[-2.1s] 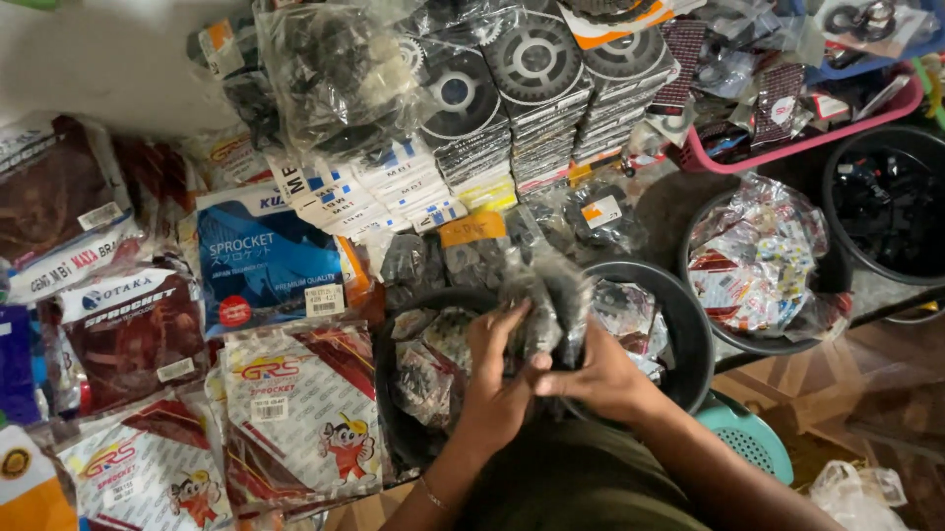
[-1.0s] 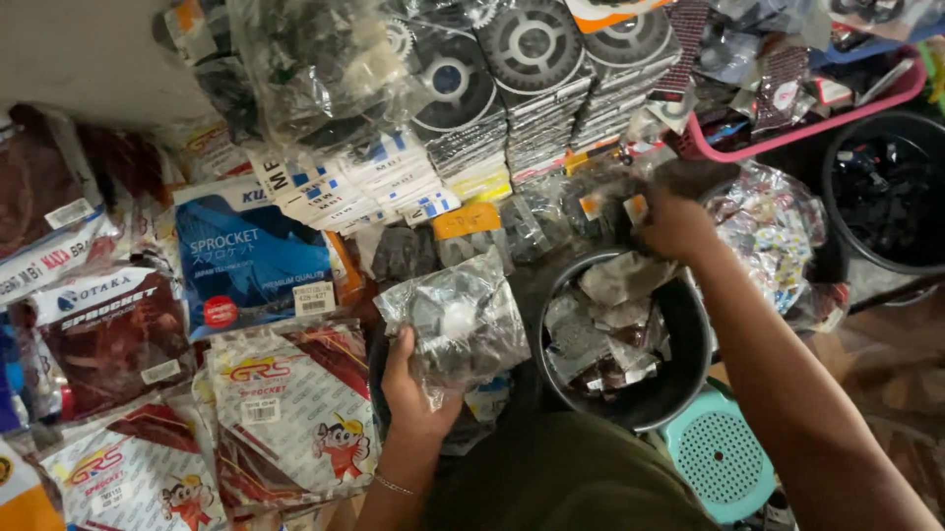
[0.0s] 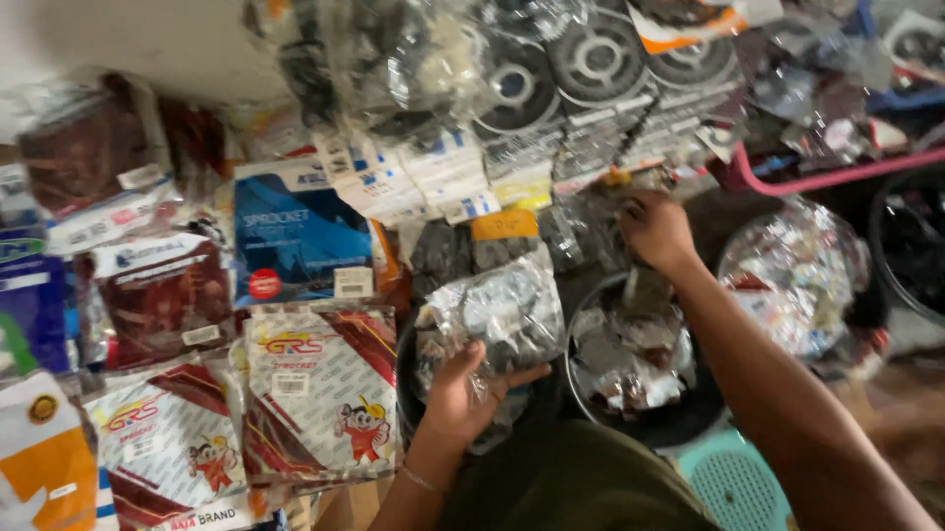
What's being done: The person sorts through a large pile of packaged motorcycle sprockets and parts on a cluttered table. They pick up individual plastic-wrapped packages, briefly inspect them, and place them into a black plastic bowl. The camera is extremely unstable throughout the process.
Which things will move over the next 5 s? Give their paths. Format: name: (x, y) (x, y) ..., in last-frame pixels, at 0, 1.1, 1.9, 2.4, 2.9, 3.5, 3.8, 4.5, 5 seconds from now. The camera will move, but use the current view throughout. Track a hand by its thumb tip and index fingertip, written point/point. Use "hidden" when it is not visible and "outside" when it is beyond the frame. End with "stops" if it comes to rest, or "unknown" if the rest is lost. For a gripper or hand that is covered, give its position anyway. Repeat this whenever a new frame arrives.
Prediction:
grey wiping rag: (647, 292) hidden (524, 372) (578, 255) (556, 246) outside (543, 35) (564, 375) (530, 365)
clear bag of dark rubber parts: (496, 314) (590, 360) (520, 321) (584, 225) hidden hidden hidden hidden hidden
dark parts packet with orange-white sticker: (620, 218) (593, 325) (522, 313) (584, 217) (572, 225) (574, 233) stops
dark parts packet with orange-white sticker: hidden hidden hidden hidden outside outside outside (535, 314) (523, 384)
parts bag with white-orange header card: hidden hidden hidden hidden hidden hidden hidden (513, 291) (508, 357)
left hand: (470, 347)/(462, 361) (601, 395)/(610, 332) (505, 331)/(520, 321) (517, 328)/(526, 303) (471, 334)/(485, 326) (477, 350)/(488, 336) (479, 349)/(489, 335) (514, 362)/(512, 333) (508, 373)/(510, 352)
right hand: (624, 216)/(626, 201) (631, 318)/(604, 307) (529, 404)/(522, 307) (577, 286)/(572, 212) (580, 237)/(544, 223) (510, 17)/outside (550, 53)/outside (561, 411)/(549, 339) (523, 383)/(518, 331)

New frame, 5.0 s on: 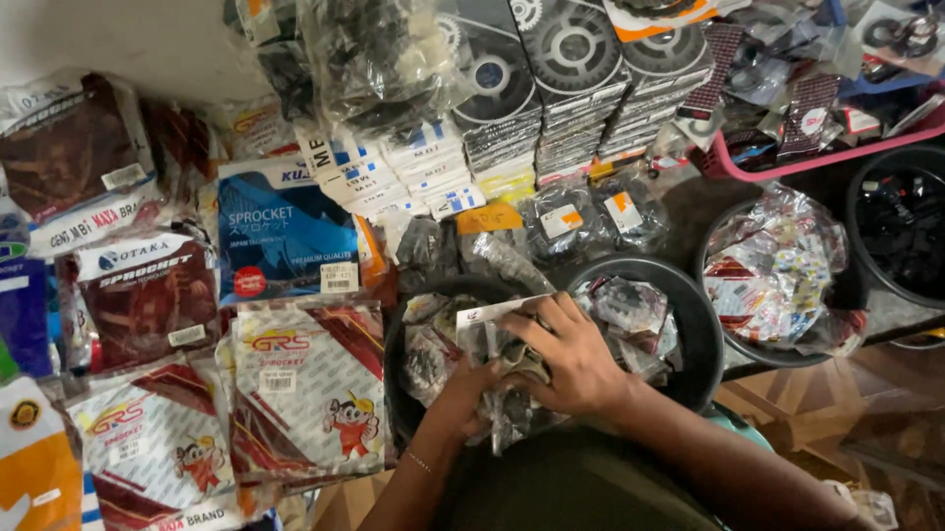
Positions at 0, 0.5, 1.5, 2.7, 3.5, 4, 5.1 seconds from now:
grey wiping rag: (517, 358) (574, 328) hidden (505, 301) (536, 323) (579, 237) (561, 317)
dark parts packet with orange-white sticker: (509, 376) (543, 370) (622, 194) (631, 208) stops
dark parts packet with orange-white sticker: hidden hidden (527, 340) (490, 341) (522, 316) (577, 220) (562, 228)
parts bag with white-orange header card: (495, 351) (499, 347) (492, 330) (456, 341) (488, 340) (457, 330) (493, 350)
left hand: (496, 367)/(499, 347) (500, 378)/(510, 354) (504, 356)/(512, 338) (438, 314)/(482, 326) (529, 335)/(501, 333) (464, 316)/(457, 304) (464, 338)/(490, 335)
right hand: (508, 374)/(501, 323) (553, 334)/(553, 302) (619, 221)/(604, 189) (493, 333)/(493, 264) (509, 367)/(514, 292) (551, 268)/(578, 209) (488, 377)/(470, 329)

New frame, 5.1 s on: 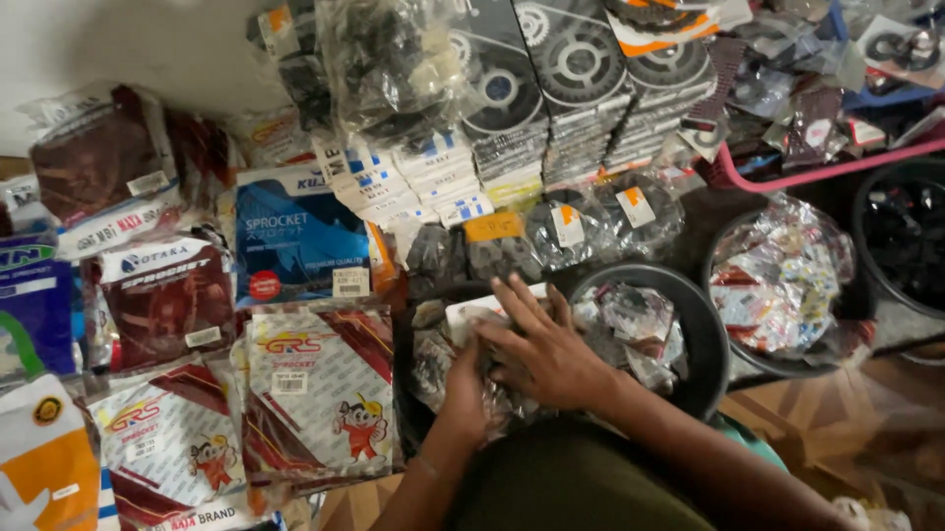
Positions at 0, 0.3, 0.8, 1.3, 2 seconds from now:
grey wiping rag: (566, 317) (560, 340) (531, 314) (507, 294) (522, 302)
parts bag with white-orange header card: (499, 347) (469, 341) (496, 246) (481, 237) (486, 235)
left hand: (471, 337)/(496, 334) (438, 333)/(473, 321) (470, 252)/(438, 229) (446, 296)/(455, 286) (418, 108)/(396, 20)
right hand: (494, 374)/(477, 326) (498, 389)/(476, 336) (506, 299)/(491, 259) (503, 268)/(499, 256) (540, 326)/(529, 302)

